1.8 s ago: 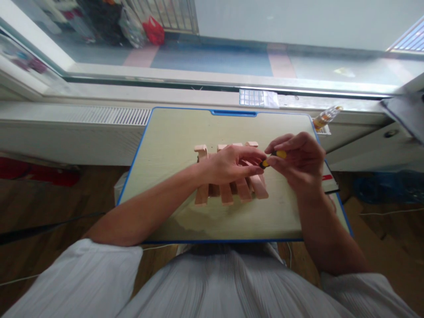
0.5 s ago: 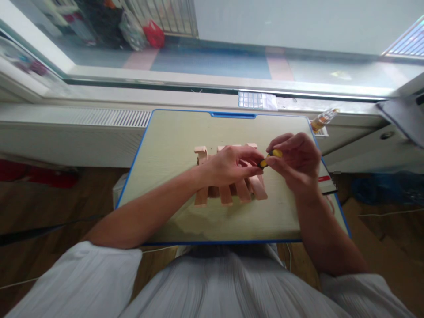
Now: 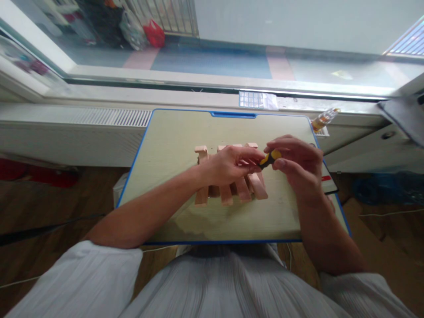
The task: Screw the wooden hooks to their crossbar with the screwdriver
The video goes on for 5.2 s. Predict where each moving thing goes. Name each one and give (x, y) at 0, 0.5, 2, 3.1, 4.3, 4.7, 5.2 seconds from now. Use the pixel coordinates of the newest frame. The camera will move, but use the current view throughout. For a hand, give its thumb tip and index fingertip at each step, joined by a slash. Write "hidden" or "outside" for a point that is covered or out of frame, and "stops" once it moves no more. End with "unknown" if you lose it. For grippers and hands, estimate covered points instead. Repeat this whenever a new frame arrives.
left hand: (259, 169)/(270, 165) (265, 173)/(269, 167) (264, 173)/(266, 168) (264, 175)/(266, 169) (259, 172)/(266, 172) (261, 173)/(266, 173) (262, 170)/(265, 169)
right hand: (271, 162)/(270, 147) (265, 167)/(280, 158) (267, 167)/(281, 158) (266, 169)/(286, 158) (263, 171)/(268, 158) (268, 165)/(267, 156) (262, 171)/(280, 161)

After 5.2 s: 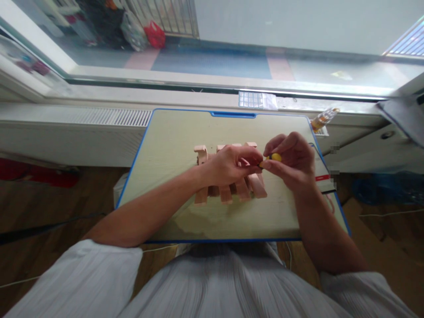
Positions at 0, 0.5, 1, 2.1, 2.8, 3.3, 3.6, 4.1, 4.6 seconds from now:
right hand: (260, 169)/(278, 159) (269, 161)/(268, 154) (264, 165)/(276, 157) (259, 172)/(281, 162) (268, 162)/(269, 157) (268, 164)/(270, 154) (269, 162)/(266, 155) (261, 168)/(275, 159) (268, 161)/(264, 154)

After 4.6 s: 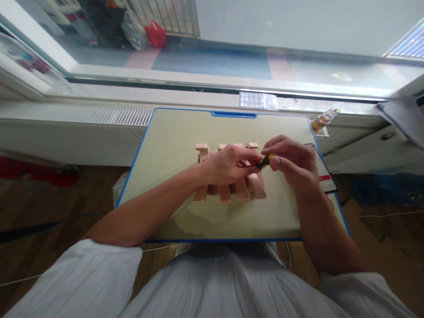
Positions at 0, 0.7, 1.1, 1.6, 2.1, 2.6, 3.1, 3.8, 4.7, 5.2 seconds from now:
right hand: (269, 161)/(266, 154) (269, 163)/(264, 154) (266, 164)/(267, 156) (261, 170)/(271, 159) (266, 163)/(265, 155) (260, 169)/(277, 159) (263, 166)/(262, 156) (267, 162)/(262, 155) (271, 161)/(264, 154) (264, 165)/(270, 159)

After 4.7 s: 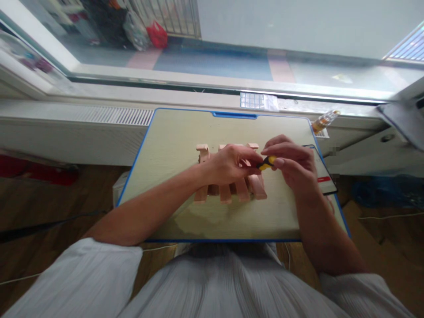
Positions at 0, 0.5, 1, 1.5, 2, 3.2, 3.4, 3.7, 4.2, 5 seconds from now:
right hand: (271, 162)/(265, 155) (265, 165)/(270, 159) (260, 167)/(273, 160) (263, 164)/(262, 157) (258, 169)/(273, 163) (262, 168)/(262, 152) (263, 167)/(262, 154) (257, 171)/(265, 157) (266, 166)/(265, 156) (265, 166)/(265, 155)

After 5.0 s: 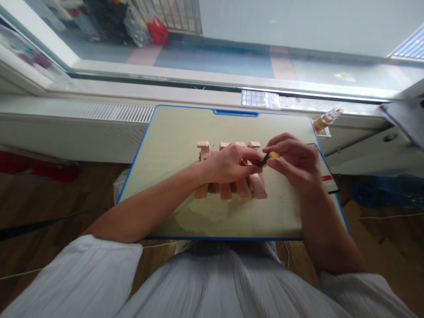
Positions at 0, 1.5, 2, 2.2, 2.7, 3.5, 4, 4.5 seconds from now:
yellow and black screwdriver: (266, 159) (269, 156) (269, 148) (268, 148) stops
left hand: (260, 169)/(266, 170) (258, 167)/(264, 165) (246, 146)/(251, 144) (244, 146)/(247, 143) (245, 146)/(244, 143) (237, 145)/(242, 147) (230, 152)/(227, 134) (226, 151)/(217, 147)
right hand: (266, 165)/(267, 154) (259, 165)/(264, 157) (267, 148)/(267, 142) (268, 147)/(267, 144) (269, 145)/(267, 144) (265, 148)/(263, 148) (264, 147)/(261, 140) (268, 150)/(261, 134)

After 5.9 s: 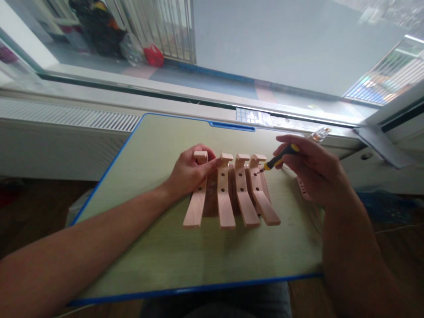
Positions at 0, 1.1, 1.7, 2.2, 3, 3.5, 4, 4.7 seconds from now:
yellow and black screwdriver: (277, 160) (272, 159) (269, 158) (270, 158) (261, 163) (256, 167) (259, 164) (255, 163)
right hand: (283, 160)/(276, 142) (279, 160)/(279, 141) (270, 162)/(270, 141) (265, 160)/(271, 145) (259, 169)/(260, 152) (249, 173)/(260, 164) (251, 168)/(259, 145) (257, 169)/(263, 153)

